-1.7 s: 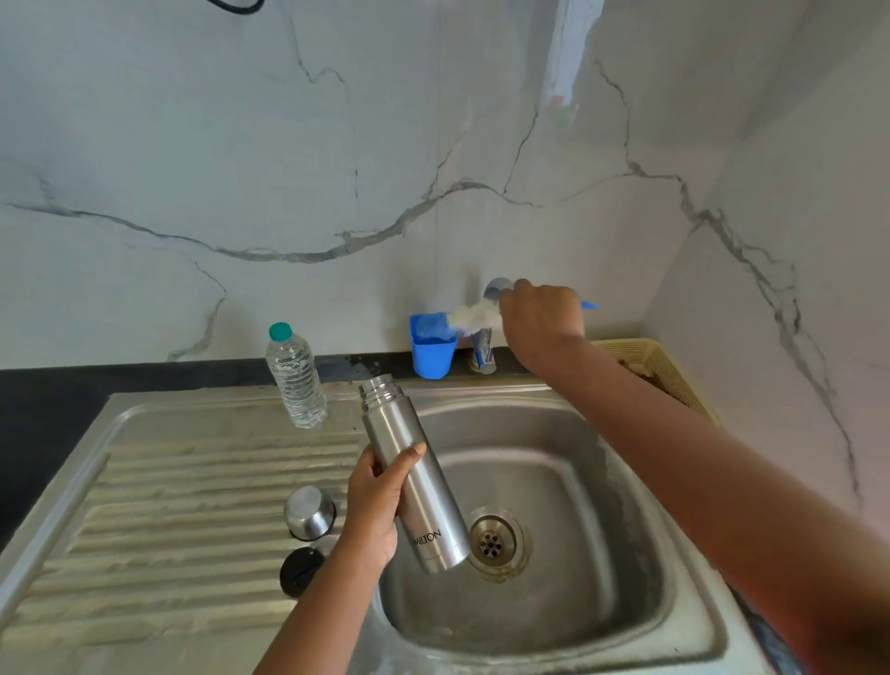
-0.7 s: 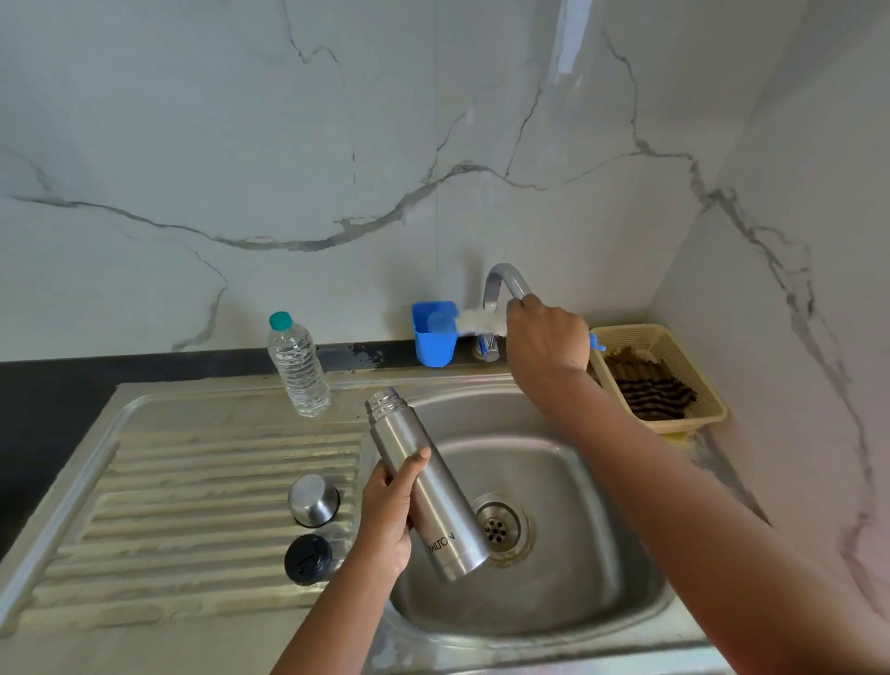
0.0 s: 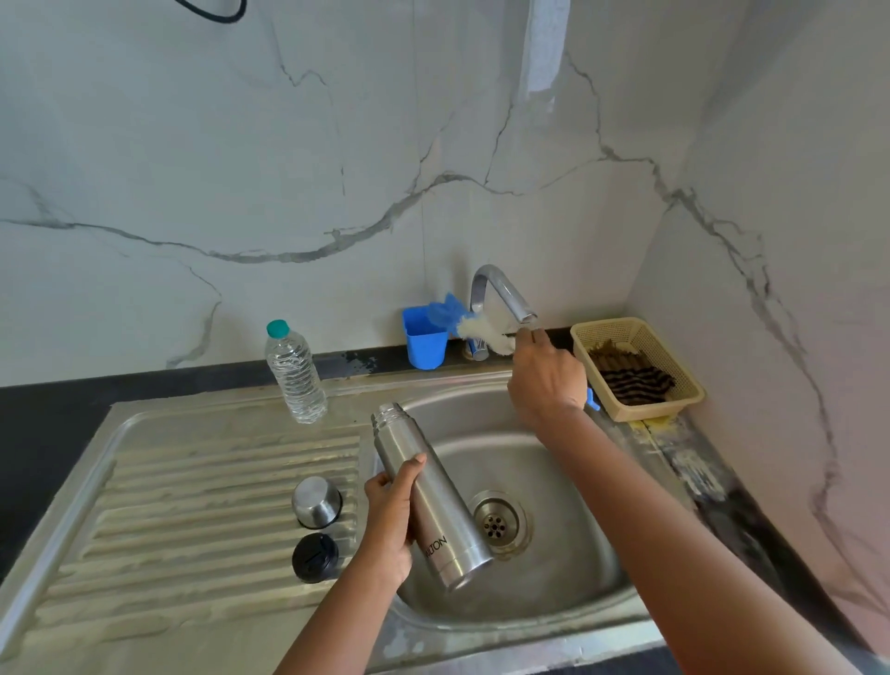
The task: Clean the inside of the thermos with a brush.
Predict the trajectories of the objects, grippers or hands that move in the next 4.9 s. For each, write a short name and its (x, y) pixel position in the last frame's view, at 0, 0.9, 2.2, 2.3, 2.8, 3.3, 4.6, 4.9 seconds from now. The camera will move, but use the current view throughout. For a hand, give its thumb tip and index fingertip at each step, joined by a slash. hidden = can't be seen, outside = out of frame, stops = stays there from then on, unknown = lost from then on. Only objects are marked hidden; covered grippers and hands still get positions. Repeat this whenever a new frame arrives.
stainless steel thermos: (430, 497) (433, 499) (426, 495) (426, 490) (431, 494) (425, 495) (411, 501) (420, 506)
blue and white bottle brush: (499, 344) (496, 474) (504, 483) (516, 480) (518, 477) (522, 474) (513, 484) (515, 478)
left hand: (427, 459)/(405, 473) (444, 465)/(423, 459) (431, 468)/(417, 452) (427, 465)/(424, 456) (447, 469)/(417, 457) (424, 470)/(429, 459) (424, 472)/(416, 454) (431, 476)/(425, 452)
right hand: (529, 364)/(525, 339) (528, 508)/(533, 521) (540, 524)/(548, 542) (546, 520)/(555, 538) (548, 515)/(559, 533) (554, 507)/(561, 519) (545, 524)/(553, 538) (543, 518)/(551, 535)

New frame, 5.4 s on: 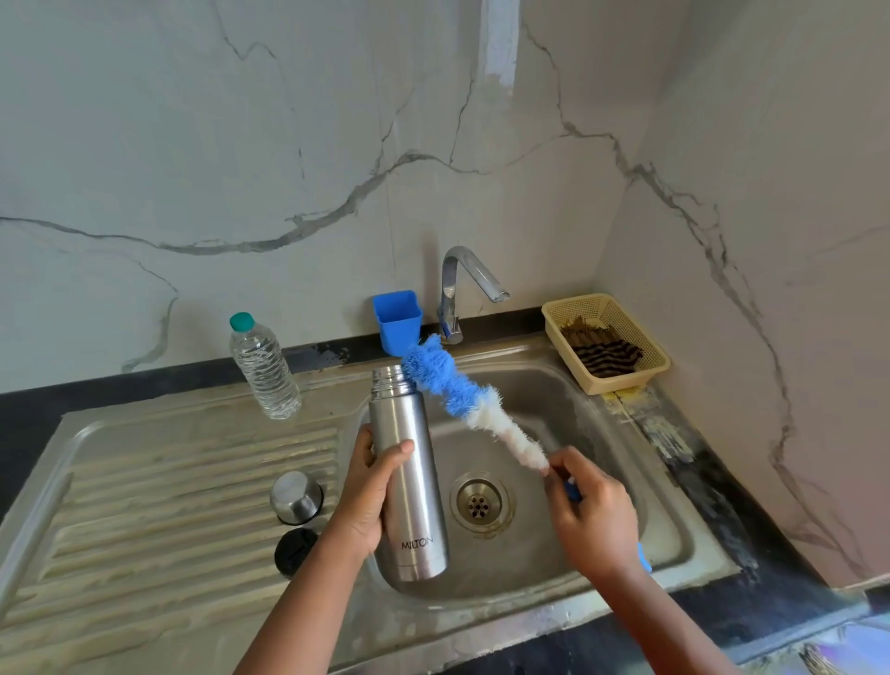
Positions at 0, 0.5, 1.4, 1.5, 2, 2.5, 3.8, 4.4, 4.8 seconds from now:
stainless steel thermos: (409, 475) (396, 441) (331, 431) (322, 425) (381, 425) (400, 433) (425, 428) (422, 421) (417, 427)
blue and white bottle brush: (516, 440) (553, 417) (544, 441) (540, 447) (526, 415) (517, 438) (447, 271) (419, 279) (456, 241)
left hand: (418, 447)/(403, 427) (448, 438)/(412, 397) (364, 442)/(366, 384) (347, 429)/(360, 380) (423, 439)/(375, 390) (417, 418)/(387, 391) (449, 441)/(372, 362) (421, 429)/(332, 397) (411, 432)/(331, 411)
right hand: (550, 470)/(552, 479) (597, 438)/(592, 452) (597, 470)/(589, 481) (591, 476)/(585, 489) (551, 449)/(557, 462) (547, 478)/(558, 499) (476, 271)/(467, 261) (426, 268)/(423, 267) (483, 234)/(472, 233)

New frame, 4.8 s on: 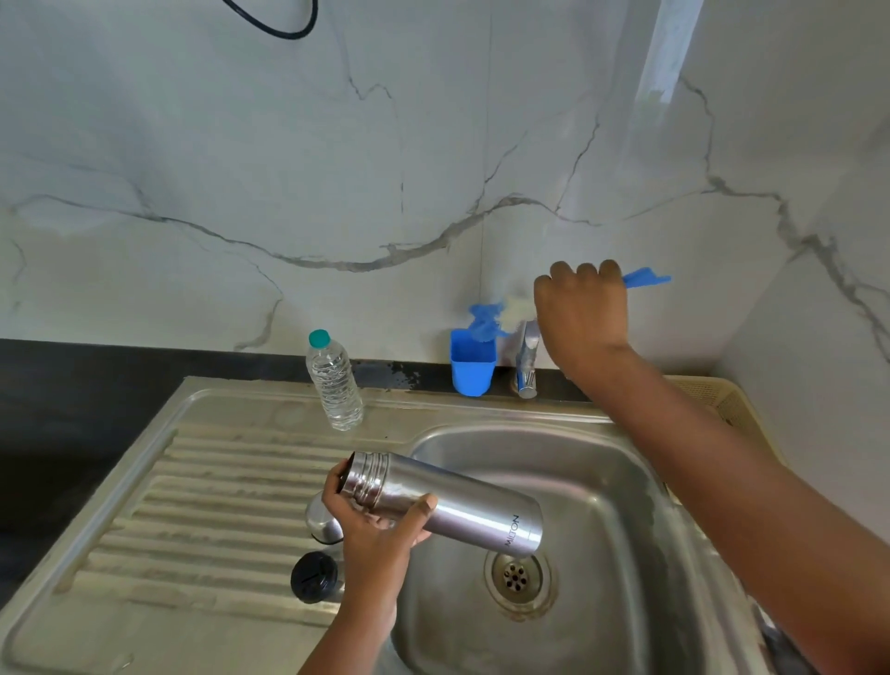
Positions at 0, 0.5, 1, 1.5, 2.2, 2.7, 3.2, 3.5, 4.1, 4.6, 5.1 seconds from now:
stainless steel thermos: (444, 502) (442, 504) (433, 509) (417, 508) (451, 522) (460, 545) (429, 494) (431, 466) (442, 466) (453, 478) (443, 493)
blue and white bottle brush: (535, 305) (529, 355) (521, 402) (501, 450) (501, 466) (505, 474) (547, 515) (498, 591) (528, 585) (595, 547) (582, 550)
left hand: (436, 504)/(361, 460) (429, 502)/(356, 459) (420, 506)/(348, 466) (405, 505)/(336, 458) (405, 504)/(381, 459) (429, 547)/(424, 522) (394, 497)/(381, 500) (383, 476)/(387, 481) (386, 475)/(386, 486) (406, 493)/(405, 481) (423, 534)/(410, 476)
right hand: (568, 303)/(556, 298) (558, 381)/(550, 336) (543, 448)/(540, 400) (487, 489)/(526, 427) (490, 571)/(497, 496) (517, 581)/(513, 504) (575, 571)/(579, 530) (535, 651)/(522, 599) (571, 639)/(550, 602) (623, 620)/(614, 575) (616, 610)/(599, 568)

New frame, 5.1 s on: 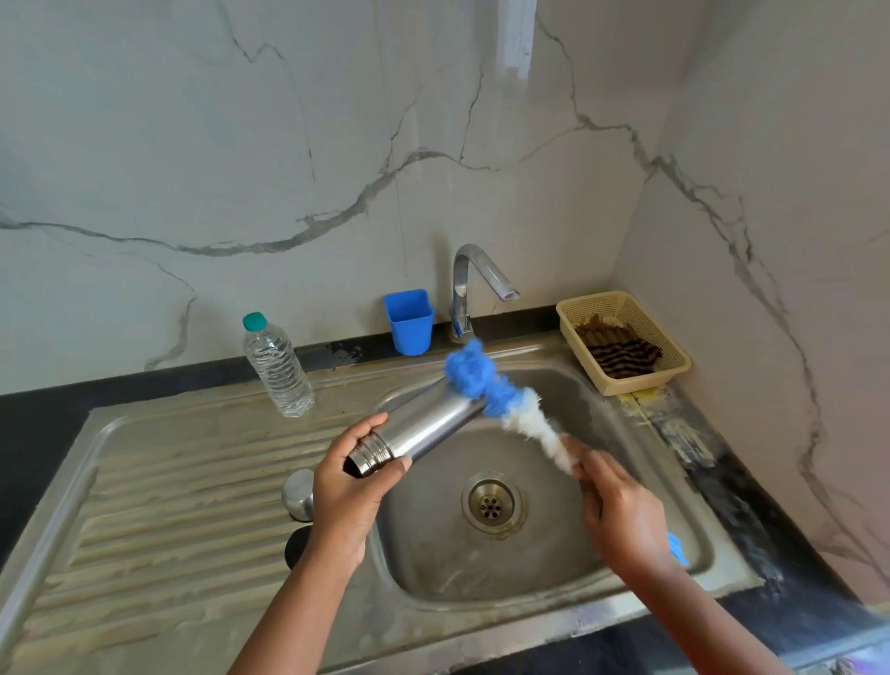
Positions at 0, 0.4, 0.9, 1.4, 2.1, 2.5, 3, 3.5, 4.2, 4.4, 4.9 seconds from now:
stainless steel thermos: (420, 423) (416, 419) (425, 411) (428, 410) (420, 425) (446, 472) (450, 471) (427, 441) (419, 442) (411, 442) (416, 422)
blue and white bottle brush: (547, 437) (550, 436) (520, 474) (512, 497) (559, 430) (546, 412) (547, 388) (495, 489) (492, 490) (525, 455) (513, 518)
left hand: (410, 464)/(387, 417) (400, 462)/(373, 414) (374, 441)/(366, 435) (364, 438)/(368, 445) (364, 435)/(371, 446) (378, 458)/(388, 475) (375, 463)/(394, 486) (359, 459)/(368, 479) (350, 454)/(359, 477) (350, 451)/(359, 478) (357, 462)/(383, 473)
right hand: (582, 473)/(563, 445) (588, 477)/(569, 443) (565, 498)/(542, 468) (569, 519)/(537, 485) (578, 480)/(576, 438) (520, 482)/(532, 417) (515, 410)/(529, 421) (526, 514)/(520, 472) (543, 533)/(507, 474) (564, 510)/(544, 448) (576, 544)/(534, 495)

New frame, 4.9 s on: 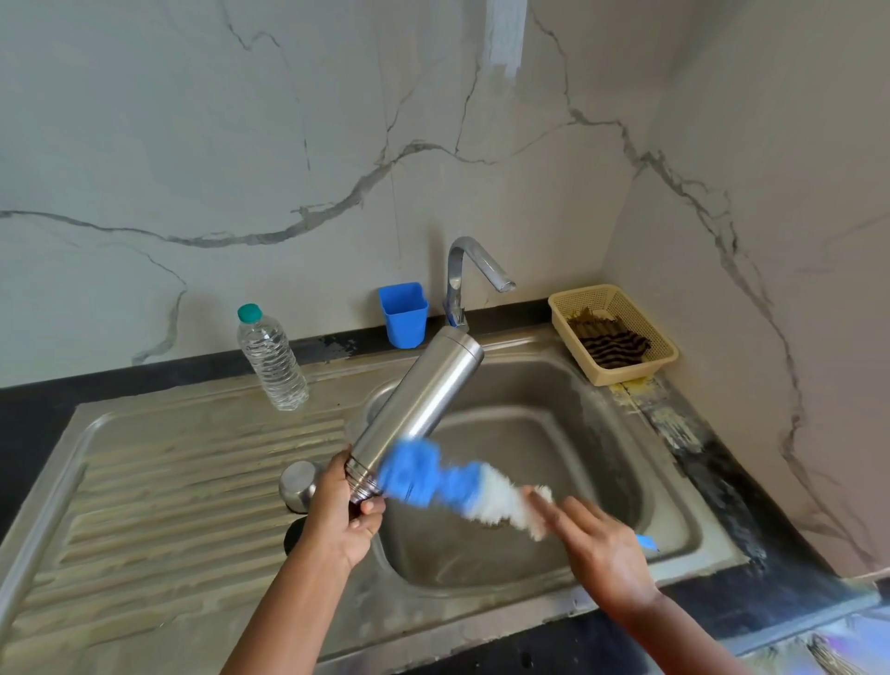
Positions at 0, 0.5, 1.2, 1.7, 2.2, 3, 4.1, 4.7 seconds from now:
stainless steel thermos: (414, 412) (415, 412) (467, 468) (459, 463) (425, 431) stops
blue and white bottle brush: (512, 504) (541, 484) (568, 393) (567, 402) (539, 437) (553, 434) (563, 462) (590, 390)
left hand: (356, 452)/(382, 462) (356, 457)/(386, 462) (388, 455)/(417, 490) (432, 533)/(409, 446) (429, 487)/(397, 460) (409, 482)/(399, 473) (409, 499)/(409, 473) (414, 498)/(383, 428)
right hand: (573, 527)/(532, 480) (591, 522)/(562, 474) (524, 430)/(556, 451) (526, 413)/(545, 434) (555, 464)/(558, 452) (566, 454)/(573, 420) (576, 482)/(578, 444) (631, 400)/(603, 400)

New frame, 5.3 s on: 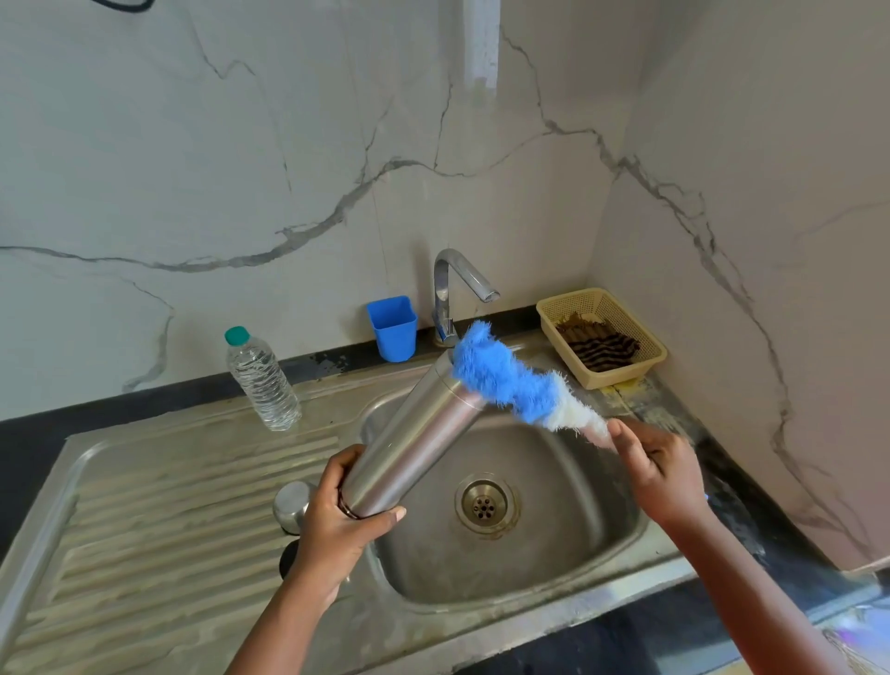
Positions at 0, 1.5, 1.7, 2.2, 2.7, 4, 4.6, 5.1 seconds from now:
stainless steel thermos: (409, 441) (412, 426) (408, 424) (426, 426) (432, 446) (441, 527) (386, 442) (202, 467)
blue and white bottle brush: (583, 419) (548, 484) (552, 489) (569, 473) (523, 485) (500, 421) (404, 383) (201, 411)
left hand: (407, 521)/(373, 452) (392, 481)/(418, 476) (392, 466)/(418, 465) (417, 485)/(417, 476) (405, 525)/(378, 468) (421, 565)/(404, 497) (392, 508)/(306, 404) (238, 480)/(175, 441)
right hand: (622, 418)/(609, 455) (560, 508)/(564, 459) (566, 509)/(568, 462) (583, 495)/(593, 462) (540, 507)/(549, 474) (486, 557)/(472, 464) (393, 501)/(410, 426) (220, 503)/(229, 441)

